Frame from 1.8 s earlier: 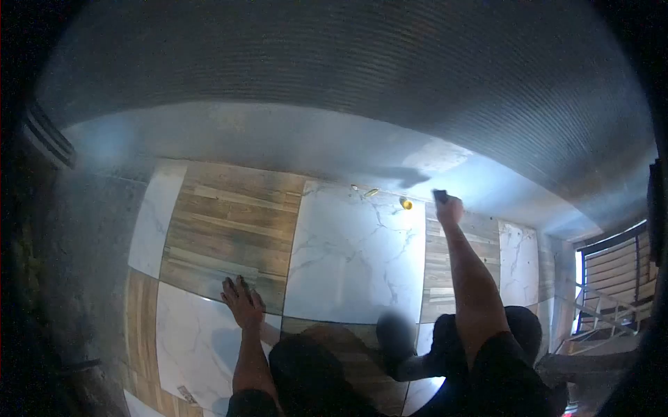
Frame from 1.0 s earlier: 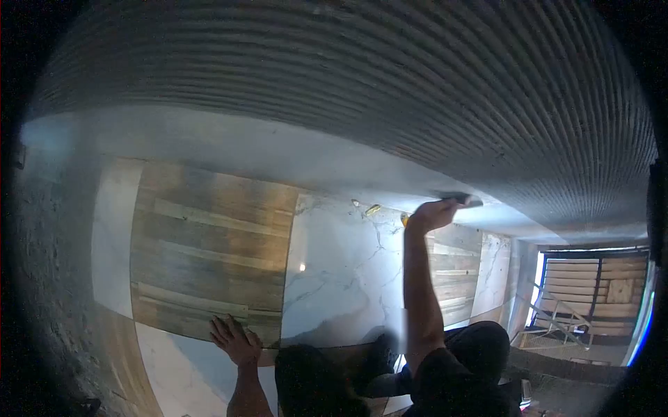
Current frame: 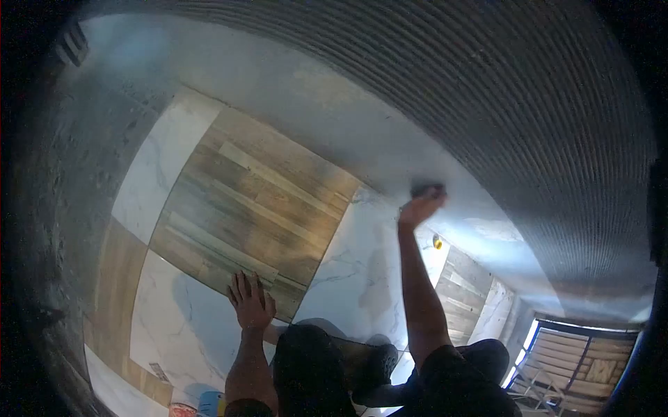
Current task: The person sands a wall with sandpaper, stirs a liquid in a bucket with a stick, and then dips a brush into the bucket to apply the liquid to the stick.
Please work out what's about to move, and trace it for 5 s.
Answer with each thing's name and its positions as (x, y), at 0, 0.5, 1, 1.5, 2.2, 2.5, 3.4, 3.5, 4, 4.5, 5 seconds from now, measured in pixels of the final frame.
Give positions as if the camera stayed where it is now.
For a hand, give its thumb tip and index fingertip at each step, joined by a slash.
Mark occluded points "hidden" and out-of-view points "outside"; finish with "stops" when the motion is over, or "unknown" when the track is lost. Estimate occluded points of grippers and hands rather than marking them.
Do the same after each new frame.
dark red sandpaper sheet: (427, 191) (432, 185) (340, 233) (397, 285) (386, 275) (308, 330) outside outside outside outside outside
left hand: (266, 295)/(253, 275) (265, 297)/(252, 277) (266, 295)/(252, 275) (264, 298)/(252, 279) (346, 379)/(330, 362) (343, 389)/(314, 394) outside outside outside outside outside
right hand: (433, 192)/(445, 194) (442, 188)/(447, 183) (350, 226)/(347, 215) (397, 266)/(394, 270) (386, 272)/(382, 270) (307, 340)/(298, 326) outside outside outside/(244, 408) outside (272, 392)/(268, 392)

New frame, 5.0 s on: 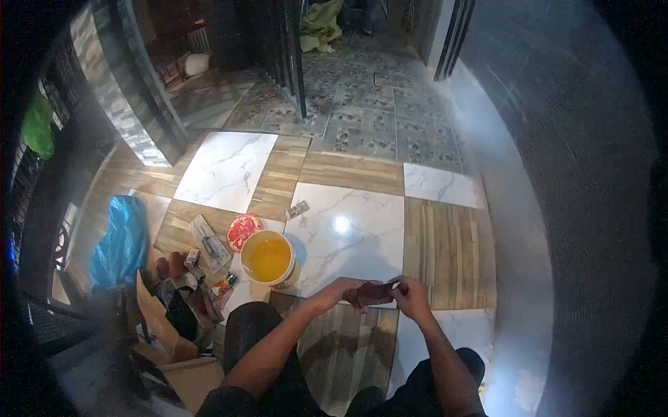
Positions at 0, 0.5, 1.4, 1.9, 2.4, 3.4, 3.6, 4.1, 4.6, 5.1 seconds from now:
dark red sandpaper sheet: (372, 294) (368, 284) (366, 304) (370, 307) (372, 309) (359, 312) (360, 312) (203, 317) (172, 318) hidden
left hand: (362, 286)/(374, 284) (359, 291)/(369, 282) (362, 318)/(366, 300) (357, 318)/(365, 307) (362, 318)/(366, 310) (357, 312)/(355, 309) (356, 311)/(355, 307) (207, 318)/(202, 316) (187, 333)/(184, 321) (170, 304)/(160, 291)
right hand: (393, 290)/(392, 288) (394, 273)/(385, 268) (379, 299)/(376, 293) (383, 303)/(382, 296) (380, 305)/(378, 300) (371, 307)/(369, 299) (372, 308)/(371, 300) (382, 253)/(379, 245) (413, 108)/(406, 89) (384, 74)/(376, 64)

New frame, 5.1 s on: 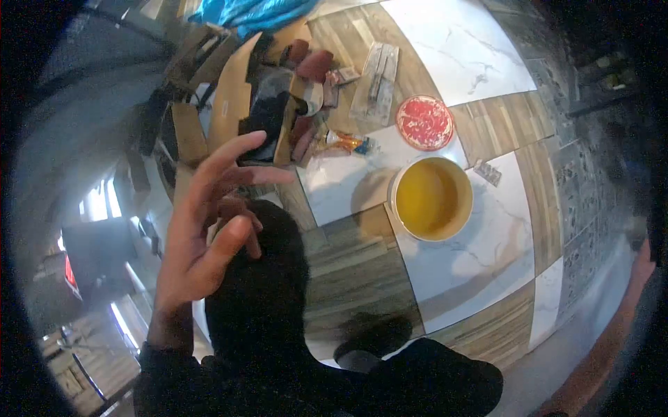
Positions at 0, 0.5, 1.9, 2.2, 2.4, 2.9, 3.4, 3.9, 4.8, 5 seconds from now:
long wooden stick: hidden hidden (554, 239) (527, 199) (519, 138) (202, 123) (649, 262) hidden (650, 235) (644, 275)
left hand: (253, 214)/(255, 140) (222, 335)/(195, 245) (391, 212)/(377, 206) (349, 221)/(337, 210) (297, 228)/(268, 187) (100, 254)/(134, 178) unknown

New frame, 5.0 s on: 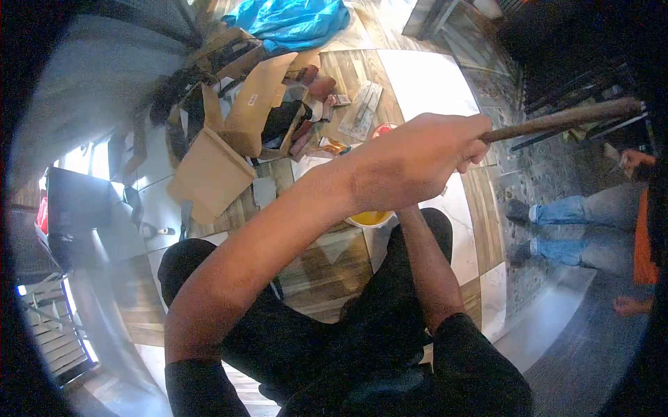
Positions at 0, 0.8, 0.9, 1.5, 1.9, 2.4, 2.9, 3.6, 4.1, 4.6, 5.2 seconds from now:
long wooden stick: (491, 136) (483, 126) (468, 99) (471, 103) (474, 108) (516, 144) (518, 123) (545, 121) (529, 131) (530, 126) (509, 115)
left hand: (487, 151)/(467, 153) (482, 140)/(465, 147) (468, 119)/(455, 131) (476, 128)/(462, 136) (476, 133)/(466, 139) (482, 169)/(490, 162) (501, 139)/(501, 147) (489, 142)/(506, 128) (468, 156)/(486, 144) (470, 153)/(486, 141) (462, 143)/(475, 130)
right hand: (390, 154)/(384, 143) (395, 152)/(390, 140) (403, 148)/(397, 136) (386, 156)/(384, 144) (386, 156)/(385, 144) (386, 160)/(387, 147) (386, 159)/(390, 146) (402, 161)/(409, 150) (397, 168)/(406, 155) (397, 171)/(407, 158) (378, 169)/(391, 155)

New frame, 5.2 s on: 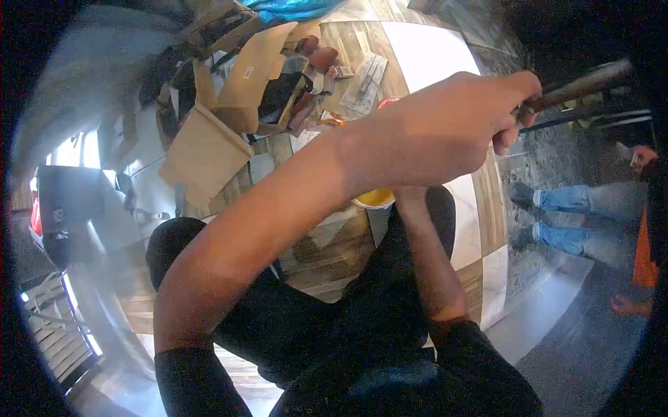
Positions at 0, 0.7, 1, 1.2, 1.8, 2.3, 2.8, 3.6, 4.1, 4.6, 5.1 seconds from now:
long wooden stick: (540, 103) (556, 154) (561, 123) (568, 142) (547, 95) (575, 118) (579, 119) (579, 123) (614, 121) (608, 112) (602, 103)
left hand: (500, 130)/(516, 118) (530, 164)/(538, 150) (526, 139)/(531, 120) (515, 166)/(529, 147) (513, 137)/(521, 117) (515, 155)/(535, 138) (509, 151)/(522, 133) (516, 162)/(535, 143) (528, 173)/(548, 144) (555, 206)/(581, 160) (544, 149)/(561, 115)
right hand: (388, 147)/(402, 132) (409, 156)/(422, 141) (374, 145)/(390, 129) (403, 154)/(418, 138) (389, 148)/(406, 133) (382, 147)/(398, 135) (379, 136)/(393, 129) (393, 158)/(405, 157) (397, 148)/(406, 152) (423, 143)/(423, 153) (427, 139)/(426, 153)

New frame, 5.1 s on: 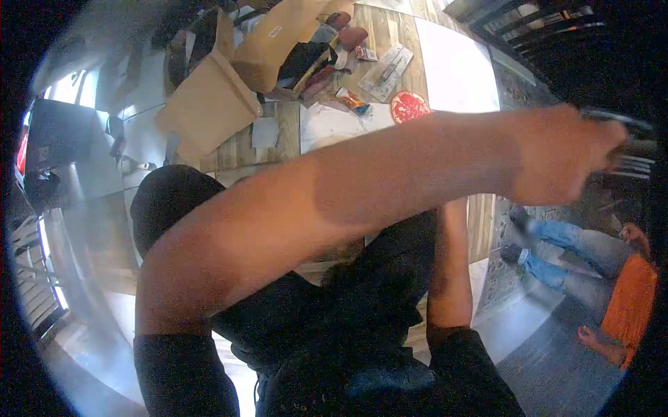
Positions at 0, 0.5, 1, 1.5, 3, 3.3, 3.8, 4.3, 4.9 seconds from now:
long wooden stick: (624, 151) (600, 130) (615, 149) (605, 165) (510, 232) (465, 180) (520, 192) (517, 202) (524, 202)
left hand: (576, 173)/(594, 149) (572, 175)/(583, 155) (574, 199)/(592, 179) (580, 194)/(585, 177) (425, 182)/(435, 184) (418, 171)/(431, 172) (383, 157)/(394, 169) (364, 140)/(369, 132) (360, 140)/(366, 131)
right hand: (450, 138)/(444, 151) (452, 136)/(444, 152) (457, 136)/(444, 156) (444, 139)/(430, 161) (470, 209)/(454, 184) (478, 188)/(458, 169) (476, 177)/(463, 164) (461, 189)/(451, 182) (455, 176)/(454, 175)

